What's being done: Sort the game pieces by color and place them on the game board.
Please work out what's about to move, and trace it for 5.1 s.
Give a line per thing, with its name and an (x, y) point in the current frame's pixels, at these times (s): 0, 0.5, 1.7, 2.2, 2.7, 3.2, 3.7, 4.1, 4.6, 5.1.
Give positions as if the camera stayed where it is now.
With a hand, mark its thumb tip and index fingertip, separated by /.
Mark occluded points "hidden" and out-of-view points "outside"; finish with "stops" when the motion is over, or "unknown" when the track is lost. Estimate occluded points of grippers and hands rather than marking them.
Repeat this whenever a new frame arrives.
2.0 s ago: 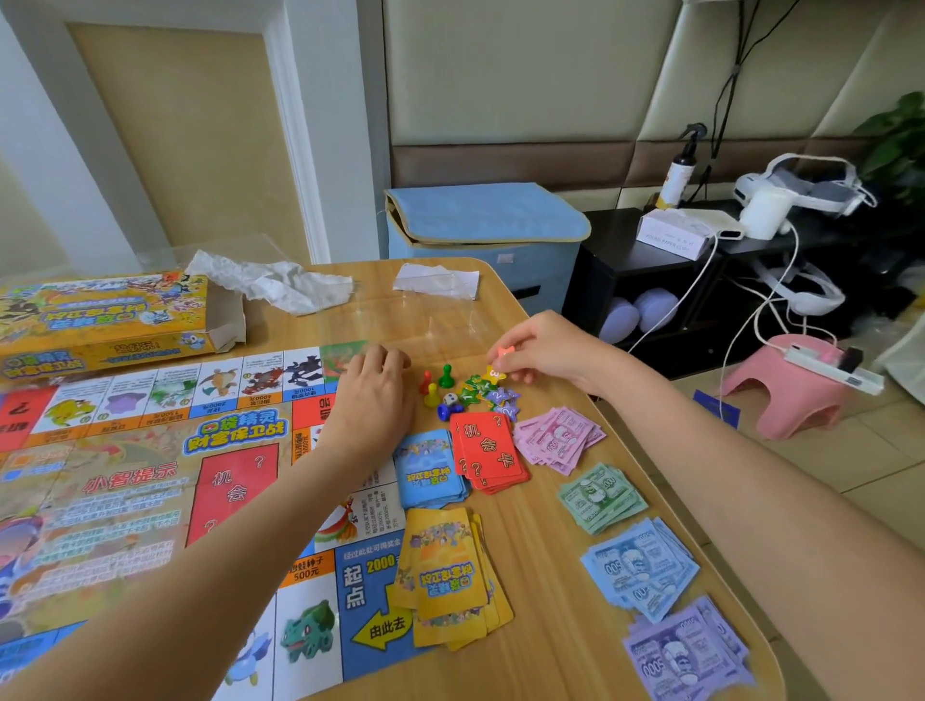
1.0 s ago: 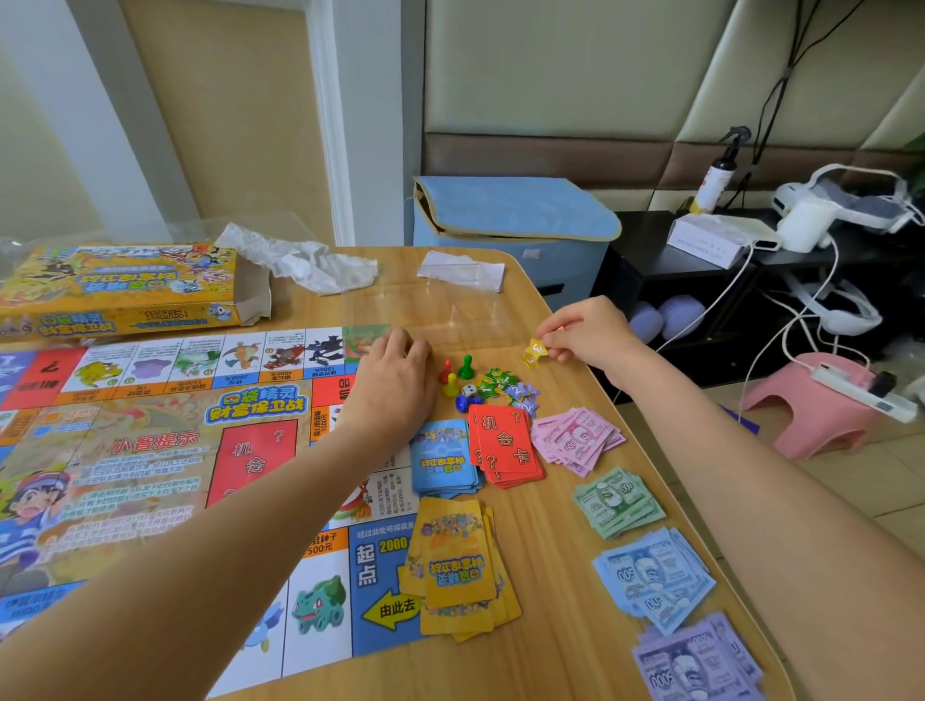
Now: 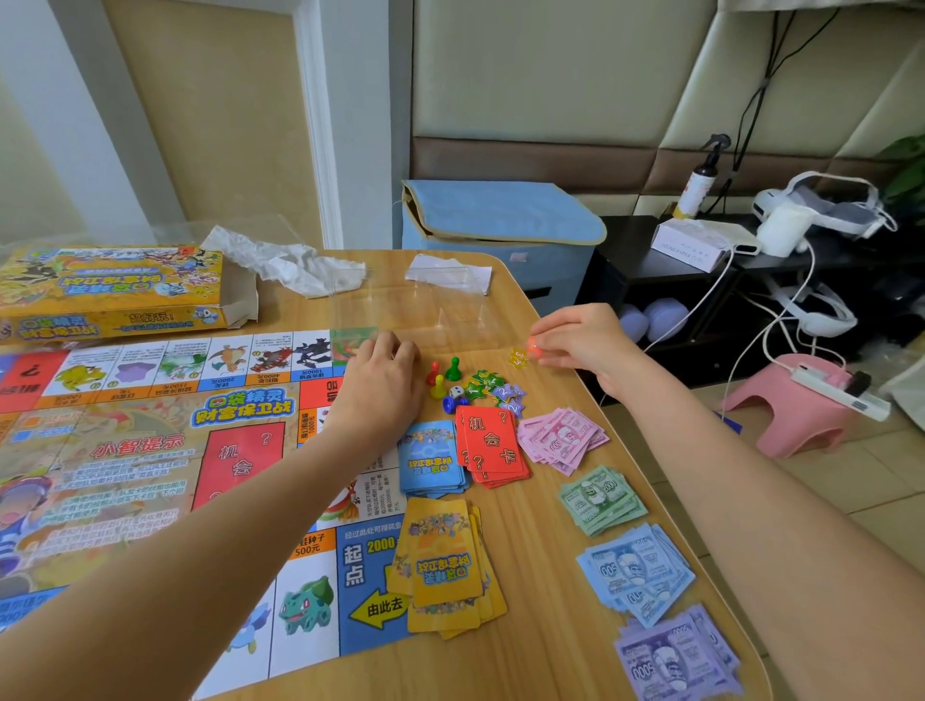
green star token: hidden hidden (479, 370) (507, 376) (548, 386) stops
yellow star token: hidden hidden hidden hidden hidden (479, 372) (519, 355) stops
right hand: (536, 346)/(531, 337) (551, 345)/(542, 340) (486, 361)/(481, 358) (508, 361)/(496, 360) (522, 355)/(529, 358) (482, 368)/(485, 369) (516, 342)/(517, 345) (507, 361)/(511, 349) (502, 337)/(503, 338) (512, 366)/(499, 364)

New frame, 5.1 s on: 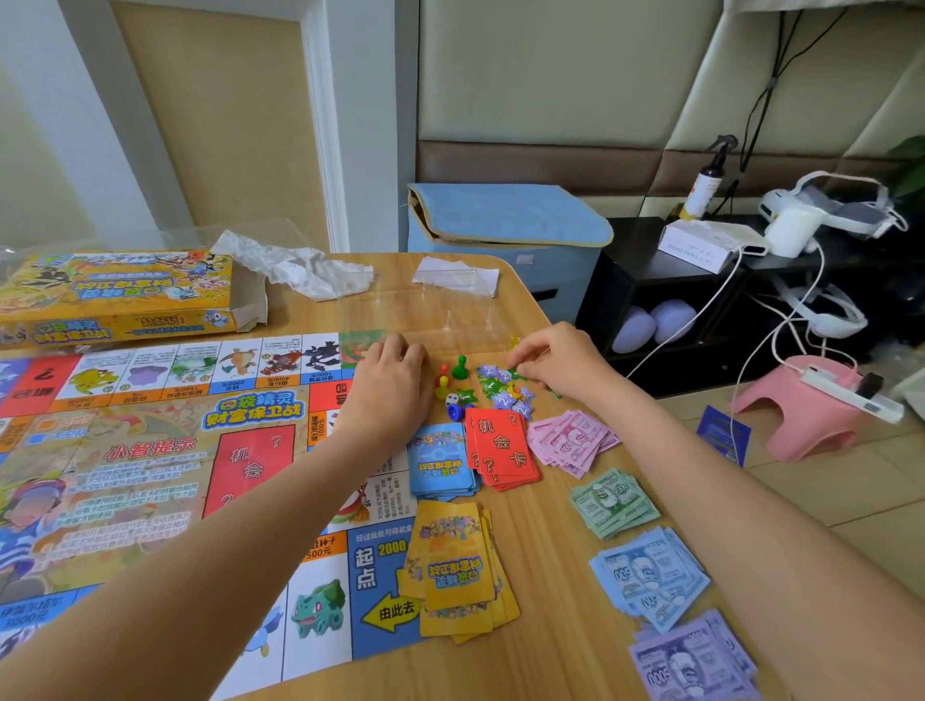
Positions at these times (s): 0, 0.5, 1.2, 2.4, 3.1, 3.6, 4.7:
green star token: (504, 376) (540, 375) hidden (506, 384) (545, 364) hidden hidden
right hand: (521, 368)/(508, 366) (551, 382)/(542, 377) (495, 400)/(508, 395) (506, 372)/(500, 364) (541, 365)/(543, 360) (494, 397)/(497, 382) (504, 346)/(495, 347)

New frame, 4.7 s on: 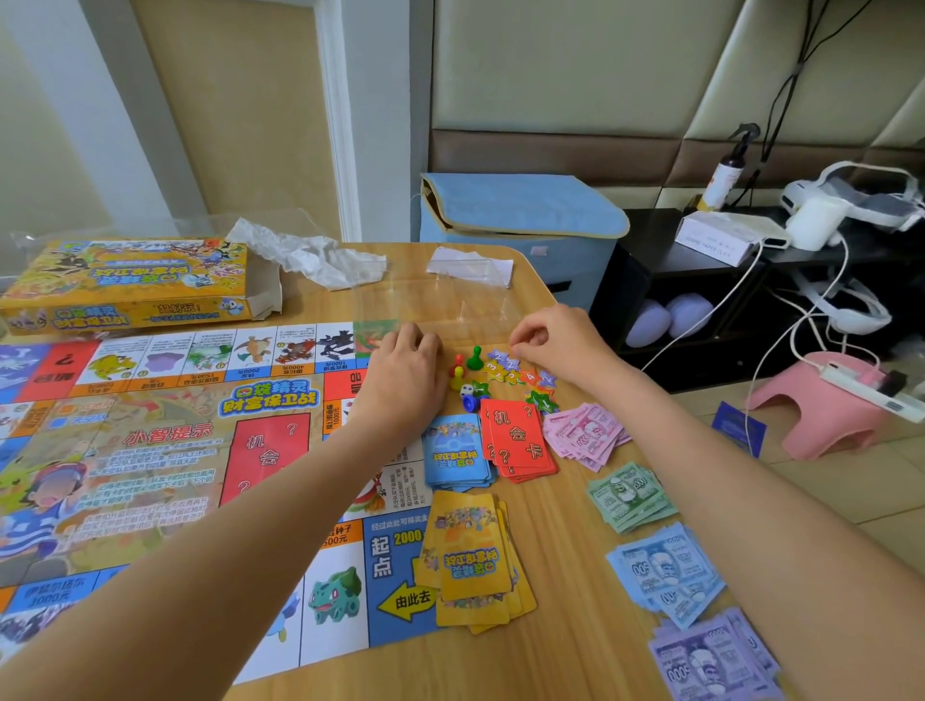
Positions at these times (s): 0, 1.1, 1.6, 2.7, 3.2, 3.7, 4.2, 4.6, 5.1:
yellow star token: (538, 339) (538, 339) (538, 339) (538, 339) (538, 339) (538, 339) (538, 339) (540, 338) (568, 357)
right hand: (519, 338)/(510, 339) (518, 334)/(510, 337) (535, 314)/(505, 330) (548, 317)/(500, 311) (546, 310)/(500, 303) (549, 324)/(541, 321) (570, 388)/(567, 380) (534, 338)/(519, 329) (542, 334)/(534, 332)

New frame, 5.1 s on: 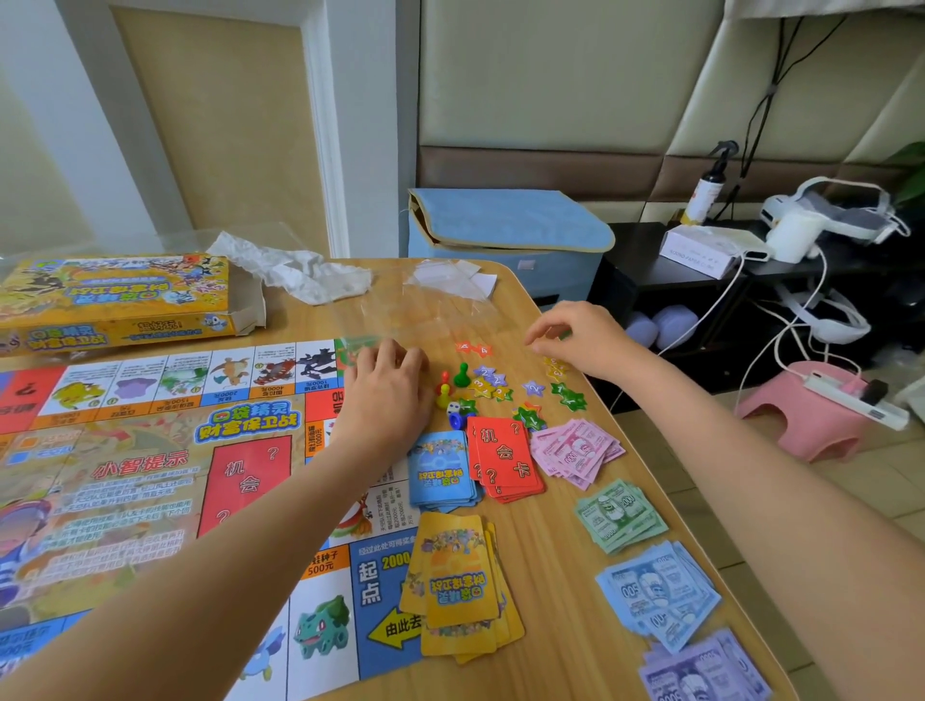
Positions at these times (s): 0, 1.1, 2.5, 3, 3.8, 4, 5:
purple star token: (533, 387) (532, 359) (517, 334) (536, 339) stops
purple star token: (496, 379) (510, 361) hidden (524, 333) stops
yellow star token: hidden hidden (484, 388) (484, 388) (484, 383) (496, 377) (549, 343)
right hand: (529, 349)/(522, 347) (499, 359)/(505, 356) (517, 338)/(515, 331) (546, 366)/(545, 359) (481, 392)/(475, 375) (494, 389)/(495, 375) (553, 341)/(550, 338)

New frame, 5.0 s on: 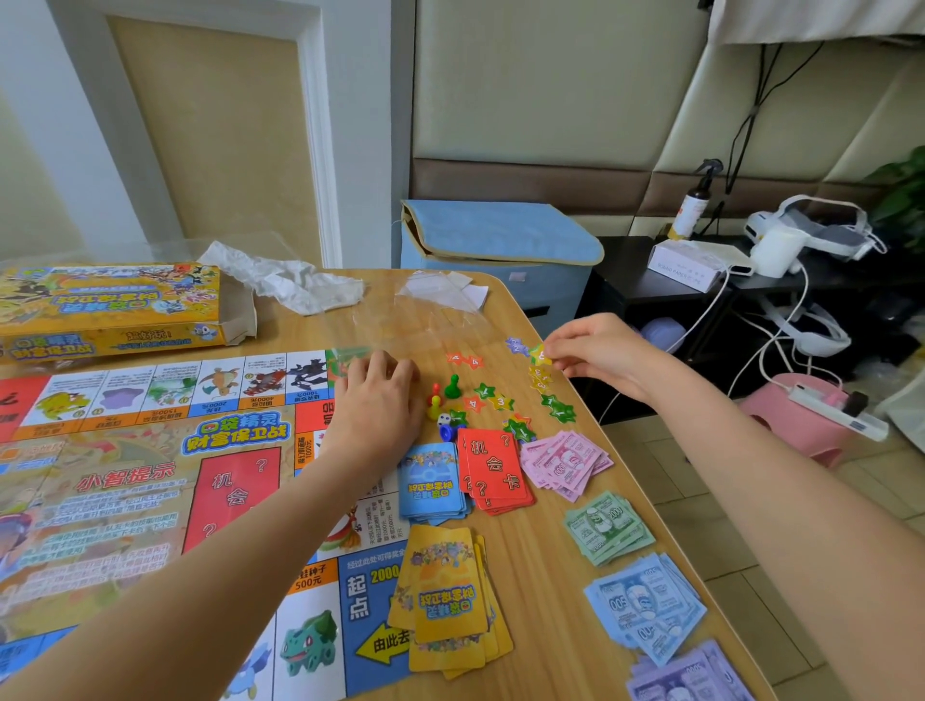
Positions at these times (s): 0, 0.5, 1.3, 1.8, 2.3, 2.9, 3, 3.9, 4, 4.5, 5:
yellow star token: (539, 356) (540, 370) (566, 398) (548, 401) (544, 399) (539, 394) (537, 396) (534, 379) stops
right hand: (543, 353)/(540, 351) (548, 363)/(541, 359) (564, 387)/(558, 391) (563, 384)/(561, 393) (536, 406)/(545, 400) (519, 376)/(532, 374) (528, 389)/(544, 382) (559, 403)/(543, 391) (567, 419)/(543, 405) (517, 427)/(515, 413) (505, 420)/(509, 408)

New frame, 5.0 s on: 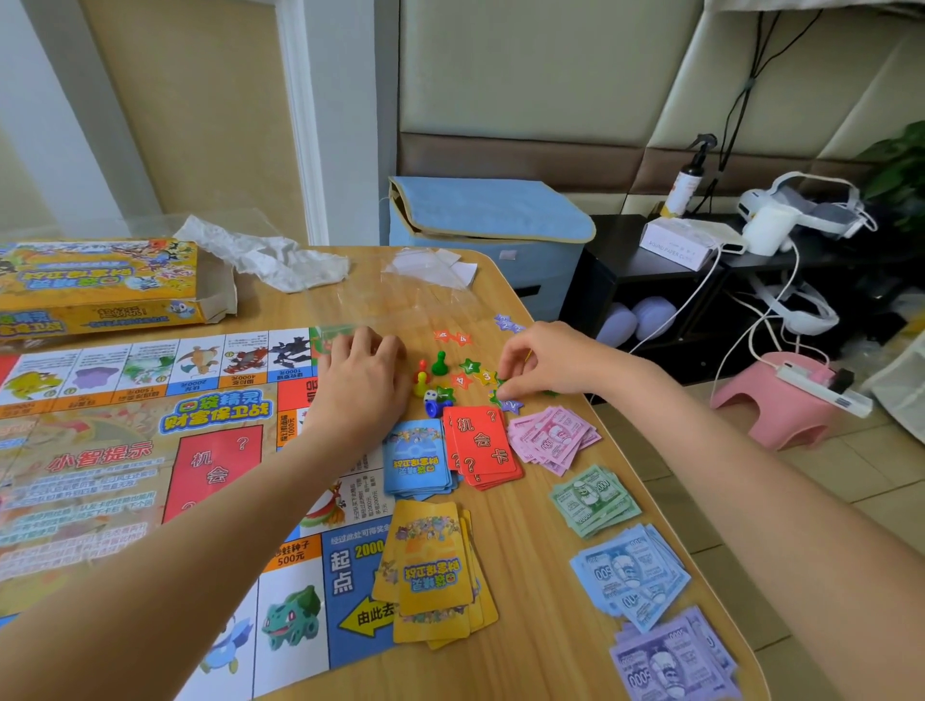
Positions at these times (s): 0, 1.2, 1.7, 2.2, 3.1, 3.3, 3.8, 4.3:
purple star token: (510, 406) (504, 393) (529, 314) (522, 327) hidden hidden hidden hidden
yellow star token: (488, 377) (488, 377) (488, 377) (488, 377) (483, 376) (488, 366) (518, 333) hidden
right hand: (493, 397)/(497, 384) (499, 406)/(506, 391) (517, 323)/(522, 313) (525, 314)/(520, 319) (471, 379)/(480, 369) (488, 355)/(489, 354) (523, 329)/(524, 332) (497, 393)/(500, 381)

